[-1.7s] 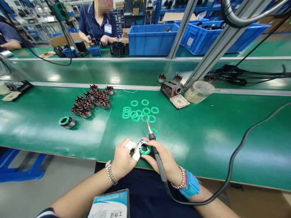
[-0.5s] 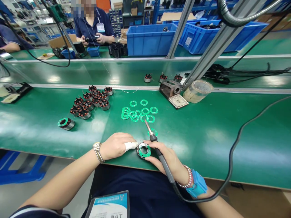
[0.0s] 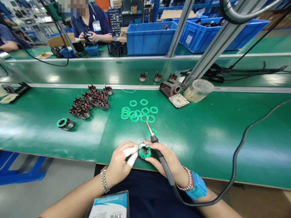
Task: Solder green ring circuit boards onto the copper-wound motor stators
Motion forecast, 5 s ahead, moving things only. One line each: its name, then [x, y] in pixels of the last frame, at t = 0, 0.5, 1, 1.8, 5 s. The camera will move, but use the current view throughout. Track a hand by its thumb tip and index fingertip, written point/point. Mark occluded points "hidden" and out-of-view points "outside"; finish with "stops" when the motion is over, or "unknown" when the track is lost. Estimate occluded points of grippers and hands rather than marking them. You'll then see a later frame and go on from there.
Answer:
stator with green ring board: [145, 151] [146, 147] [146, 148] [146, 147] [61, 74]
copper-wound stator: [143, 77] [143, 77] [143, 77] [143, 77] [81, 88]
left hand: [135, 152]/[140, 149] [134, 155]/[137, 145] [133, 151]/[139, 148] [139, 155]/[143, 141] [77, 90]/[79, 87]

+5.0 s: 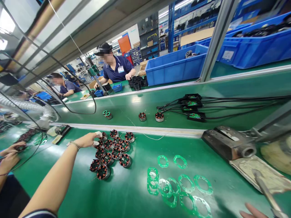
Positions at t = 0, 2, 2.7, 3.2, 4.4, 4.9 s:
copper-wound stator: hidden hidden [110, 153] outside outside outside
copper-wound stator: [160, 117] [109, 148] hidden hidden hidden hidden
left hand: [98, 139]/[101, 135] [119, 142]/[117, 135] [113, 163]/[114, 151] outside outside outside

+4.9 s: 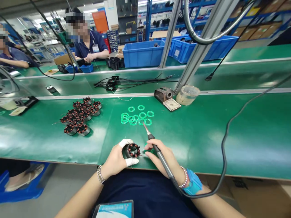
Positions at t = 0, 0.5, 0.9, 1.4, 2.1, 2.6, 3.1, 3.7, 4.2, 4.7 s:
soldering iron: [160, 154] [166, 158] [184, 161] [178, 160] [177, 161] [179, 163] [178, 165] [180, 162] [204, 108] [170, 157]
copper-wound stator: [132, 151] [135, 149] [135, 145] stops
green ring circuit board: [145, 151] [148, 149] [148, 148] [148, 148] [148, 148] [148, 148] [148, 148] [148, 148] [148, 148] [152, 150]
left hand: [137, 159]/[133, 142] [138, 159]/[137, 145] [136, 151]/[138, 142] [136, 151]/[138, 142] [136, 151]/[139, 142] [136, 151]/[139, 142] [136, 150]/[139, 142] [136, 150]/[139, 142] [135, 150]/[139, 143] [139, 152]/[137, 137]
right hand: [149, 152]/[147, 143] [154, 151]/[152, 146] [168, 153]/[164, 150] [164, 154]/[158, 152] [163, 154]/[157, 154] [165, 155]/[159, 154] [163, 158]/[157, 156] [167, 156]/[160, 154] [196, 98]/[196, 95] [162, 154]/[156, 148]

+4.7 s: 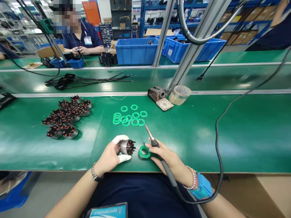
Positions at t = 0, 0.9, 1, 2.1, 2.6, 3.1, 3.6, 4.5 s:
soldering iron: [162, 159] [152, 152] [149, 154] [142, 155] [146, 154] [154, 167] [154, 161] [143, 157]
copper-wound stator: [127, 147] [130, 151] [128, 151] [130, 152] stops
green ring circuit board: [145, 152] [142, 145] [136, 147] [131, 150] stops
left hand: [131, 156]/[129, 139] [135, 158]/[132, 142] [134, 157]/[132, 141] [133, 156]/[133, 142] [135, 162]/[131, 139] [133, 155]/[131, 144] [124, 160]/[123, 140] [129, 146]/[127, 147]
right hand: [154, 156]/[148, 151] [139, 149]/[143, 136] [134, 154]/[138, 138] [128, 155]/[128, 143] [132, 157]/[132, 142] [145, 160]/[141, 154] [140, 160]/[141, 146] [136, 150]/[128, 145]

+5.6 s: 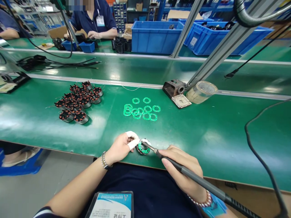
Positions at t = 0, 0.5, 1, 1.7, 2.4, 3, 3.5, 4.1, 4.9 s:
soldering iron: [184, 170] [184, 170] [185, 165] [163, 155] [157, 161] [182, 166] [183, 168] [160, 156] [159, 157]
left hand: [141, 140]/[138, 143] [140, 140]/[138, 143] [140, 141]/[138, 143] [137, 155]/[140, 153] [140, 144]/[137, 148] [140, 144]/[136, 147] [139, 144]/[136, 147] [137, 147]/[138, 146] [142, 147]/[138, 149]
right hand: [165, 157]/[157, 154] [164, 157]/[156, 154] [166, 153]/[161, 147] [148, 150]/[145, 140] [145, 150]/[139, 145] [164, 156]/[156, 152] [164, 156]/[156, 155] [148, 151]/[142, 145] [145, 147]/[142, 142]

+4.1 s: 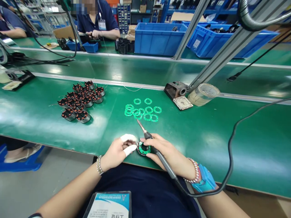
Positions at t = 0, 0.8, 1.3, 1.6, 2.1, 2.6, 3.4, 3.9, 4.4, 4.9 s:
soldering iron: [160, 156] [160, 158] [155, 153] [167, 157] [177, 173] [177, 177] [155, 155] [154, 154] [154, 156] [159, 153]
left hand: [138, 147]/[138, 146] [143, 147]/[138, 149] [140, 147]/[137, 149] [138, 145]/[135, 148] [137, 145]/[134, 146] [137, 145]/[134, 146] [136, 144]/[134, 138] [131, 146]/[133, 148] [134, 156]/[139, 144] [133, 150]/[137, 142]
right hand: [148, 151]/[142, 145] [146, 147]/[143, 142] [143, 144]/[141, 143] [152, 146]/[150, 145] [161, 161]/[152, 158] [159, 163]/[151, 159] [142, 152]/[142, 140] [142, 153]/[142, 141] [143, 152]/[143, 141] [145, 153]/[146, 140]

